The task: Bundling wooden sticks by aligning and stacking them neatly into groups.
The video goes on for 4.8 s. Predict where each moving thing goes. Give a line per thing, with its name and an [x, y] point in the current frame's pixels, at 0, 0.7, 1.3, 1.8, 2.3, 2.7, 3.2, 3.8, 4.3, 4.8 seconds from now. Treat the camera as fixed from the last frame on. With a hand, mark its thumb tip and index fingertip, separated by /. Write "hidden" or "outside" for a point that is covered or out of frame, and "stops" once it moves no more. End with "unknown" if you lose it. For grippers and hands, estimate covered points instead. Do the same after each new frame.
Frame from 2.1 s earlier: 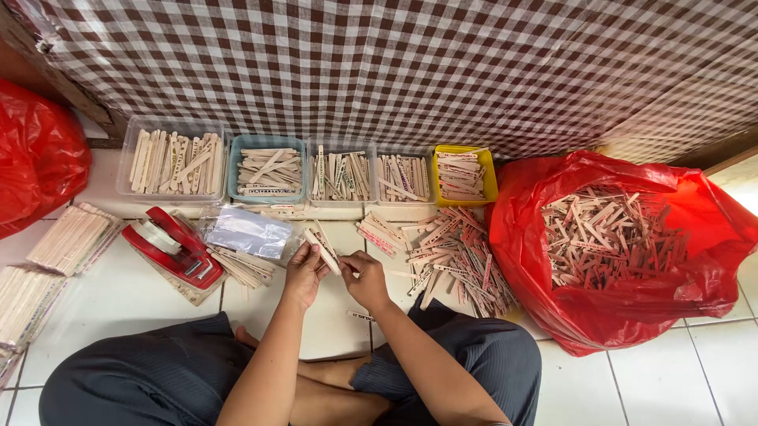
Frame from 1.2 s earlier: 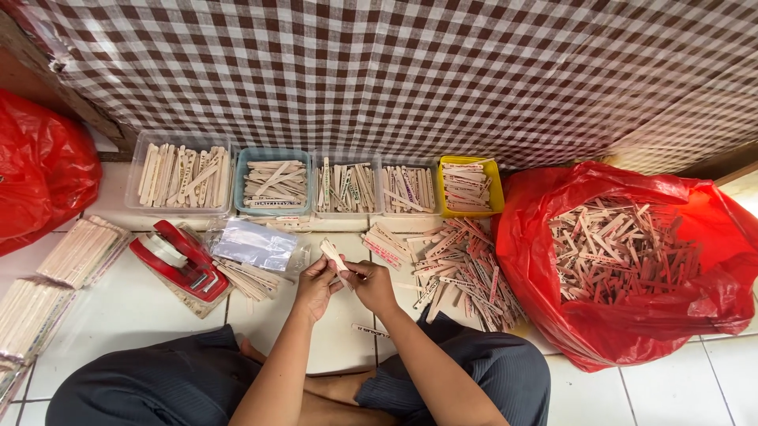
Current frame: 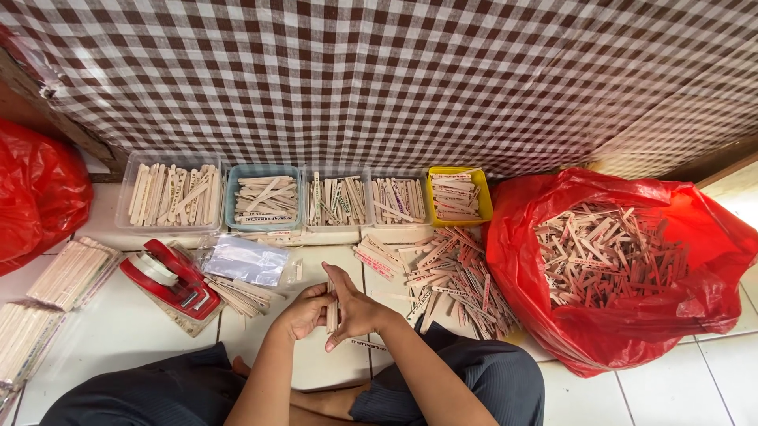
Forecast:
bundle of wooden sticks: [333, 311] [321, 295] [317, 293] [323, 294] [327, 291] [324, 285] [323, 284] [318, 285] [314, 283] [323, 291]
small handful of printed wooden sticks: [374, 259] [369, 255] [358, 269] [354, 265] [362, 261] [331, 281] [334, 274] hidden hidden hidden
left hand: [338, 292]/[340, 291] [324, 282]/[329, 280] [318, 277]/[322, 276] [320, 280]/[325, 277] [324, 277]/[328, 275] [333, 276]/[334, 268] [322, 273]/[322, 269] [319, 269]/[314, 267] [319, 269]/[318, 265] [328, 272]/[328, 270]
right hand: [324, 355]/[325, 265] [374, 270]/[377, 250] [369, 279]/[368, 258] [365, 282]/[371, 251] [364, 281]/[377, 255] [337, 288]/[334, 278] [338, 283]/[338, 272] [328, 288]/[323, 288] [332, 291]/[332, 272] [323, 340]/[331, 255]

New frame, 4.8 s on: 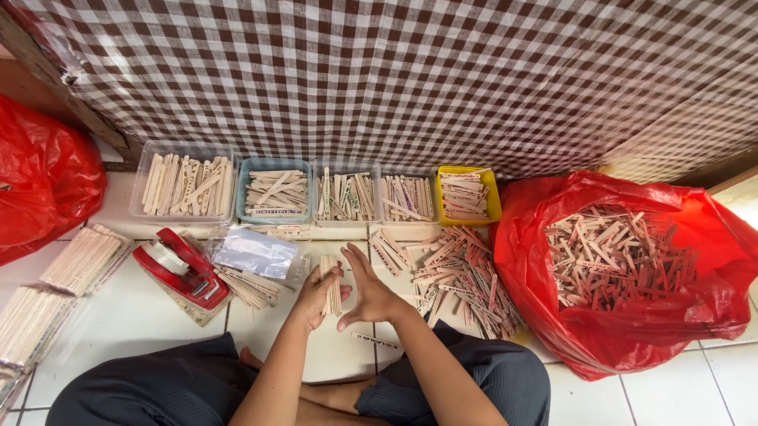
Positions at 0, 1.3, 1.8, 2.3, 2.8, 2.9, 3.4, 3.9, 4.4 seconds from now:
bundle of wooden sticks: [332, 286] [308, 279] [308, 280] [309, 281] [315, 281] [320, 282] [332, 276] [330, 273] [337, 278]
left hand: [337, 267]/[337, 266] [316, 262]/[314, 259] [316, 264]/[315, 262] [316, 264]/[315, 262] [324, 267]/[319, 262] [328, 266]/[323, 263] [342, 265]/[334, 261] [343, 264]/[336, 257] [347, 266]/[340, 258]
right hand: [333, 333]/[342, 250] [367, 277]/[366, 271] [379, 267]/[383, 259] [380, 268]/[378, 258] [379, 269]/[374, 255] [367, 270]/[363, 259] [345, 277]/[342, 269] [345, 274]/[346, 273] [352, 272]/[347, 267]

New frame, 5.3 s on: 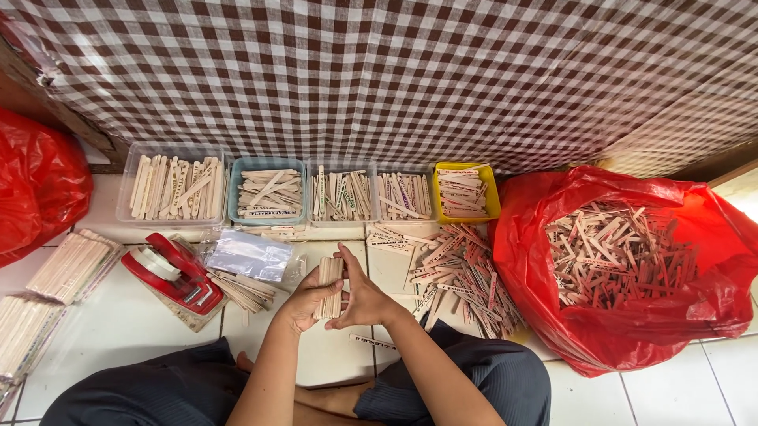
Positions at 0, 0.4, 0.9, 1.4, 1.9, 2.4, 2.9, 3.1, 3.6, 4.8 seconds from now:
bundle of wooden sticks: [330, 288] [330, 282] [320, 266] [324, 268] [308, 275] [308, 273] [307, 276] [309, 277] [329, 277] [323, 277]
left hand: [344, 279]/[340, 268] [348, 280]/[340, 262] [329, 259]/[318, 253] [332, 260]/[323, 254] [309, 256]/[306, 260] [309, 253]/[307, 258] [306, 255]/[304, 259] [315, 256]/[305, 259] [338, 268]/[325, 266] [339, 268]/[323, 255]
right hand: [331, 329]/[342, 244] [332, 332]/[343, 241] [328, 298]/[342, 257] [325, 301]/[336, 267] [383, 251]/[379, 239] [374, 255]/[378, 239] [377, 263]/[378, 243] [377, 266]/[377, 246] [340, 281]/[341, 269] [347, 272]/[347, 267]

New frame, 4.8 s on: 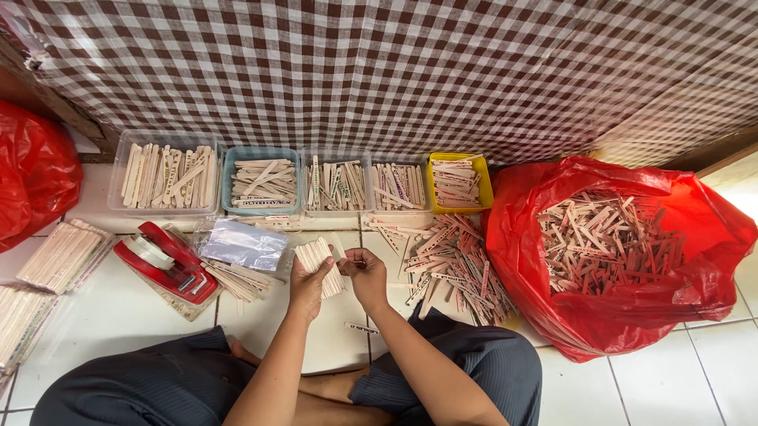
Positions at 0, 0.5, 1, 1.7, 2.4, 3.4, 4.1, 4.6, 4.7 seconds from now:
left hand: [335, 258]/[319, 245] [338, 263]/[322, 252] [347, 268]/[337, 257] [335, 266]/[321, 254] [332, 269]/[316, 258] [332, 272]/[312, 263] [331, 269]/[311, 259] stops
right hand: [343, 262]/[343, 256] [338, 282]/[336, 256] [327, 316]/[335, 236] [379, 237]/[377, 226] [379, 243]/[375, 233] [378, 246]/[376, 231] [380, 244]/[376, 231] [381, 247]/[379, 237] [380, 246]/[376, 237]

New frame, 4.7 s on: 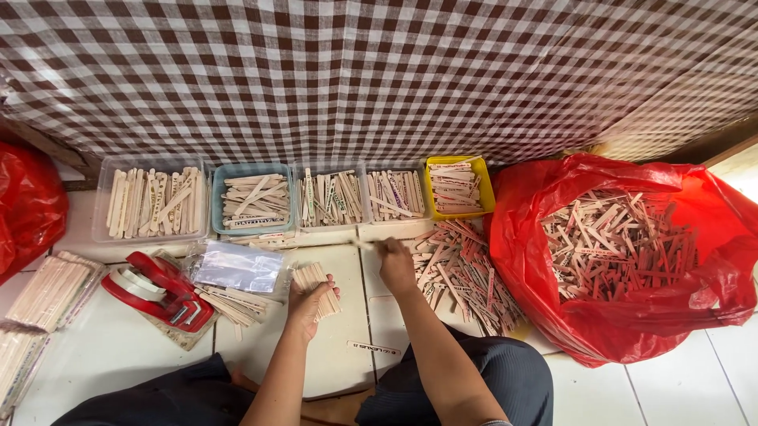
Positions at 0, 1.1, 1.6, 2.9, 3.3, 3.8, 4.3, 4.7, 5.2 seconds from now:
bundle of wooden sticks: [315, 289] [311, 291] [329, 300] [328, 301] [329, 302] [333, 302] [315, 279] [337, 254] [358, 246]
left hand: [336, 283]/[315, 274] [332, 284]/[307, 271] [352, 295]/[334, 277] [350, 302]/[331, 278] [351, 303]/[332, 277] [358, 308]/[336, 280] [348, 280]/[303, 264] [376, 255]/[338, 244] [343, 241]/[352, 226]
right hand: [382, 258]/[377, 248] [332, 324]/[339, 267] [342, 370]/[345, 259] [337, 359]/[344, 255] [340, 352]/[348, 252] [335, 349]/[340, 255] [333, 284]/[325, 282] [362, 249]/[356, 257] [386, 236]/[376, 255]

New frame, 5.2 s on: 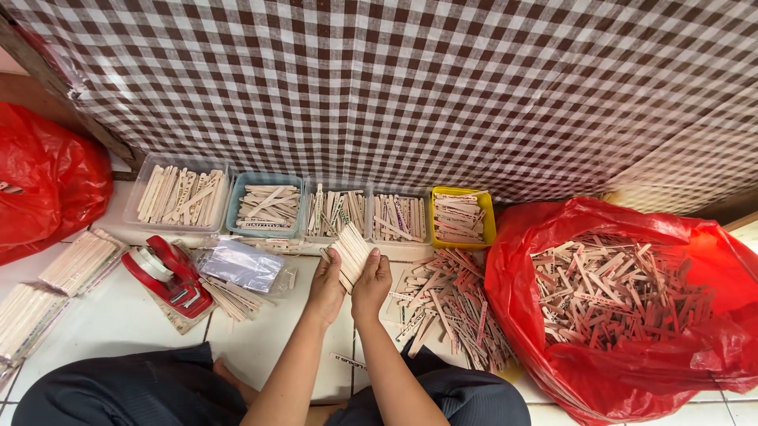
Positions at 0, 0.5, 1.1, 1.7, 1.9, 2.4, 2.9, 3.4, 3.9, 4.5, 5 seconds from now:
bundle of wooden sticks: [348, 256] [332, 264] [332, 262] [332, 269] [332, 271] [366, 253] [370, 253] [365, 255] [363, 256] [366, 256] [359, 259]
small clear plastic bag: [243, 265] [243, 265] [243, 265] [243, 265] [243, 265] [243, 265] [250, 261] [255, 263] [278, 272] [288, 280] [302, 260]
left hand: [334, 248]/[346, 236] [330, 242]/[336, 237] [326, 243]/[322, 232] [328, 252]/[325, 240] [327, 254]/[324, 243] [317, 256]/[305, 254] [259, 271]/[265, 269] [266, 250]/[273, 242] [283, 259]/[294, 254] [309, 265]/[304, 257] [313, 255]/[306, 240]
right hand: [377, 250]/[365, 266] [360, 250]/[349, 264] [363, 259]/[373, 246] [360, 254]/[354, 255] [349, 255]/[354, 252] [380, 244]/[387, 244] [389, 242]/[393, 245] [381, 243]/[386, 244] [378, 244]/[383, 244] [381, 245]/[386, 245] [373, 246]/[373, 249]

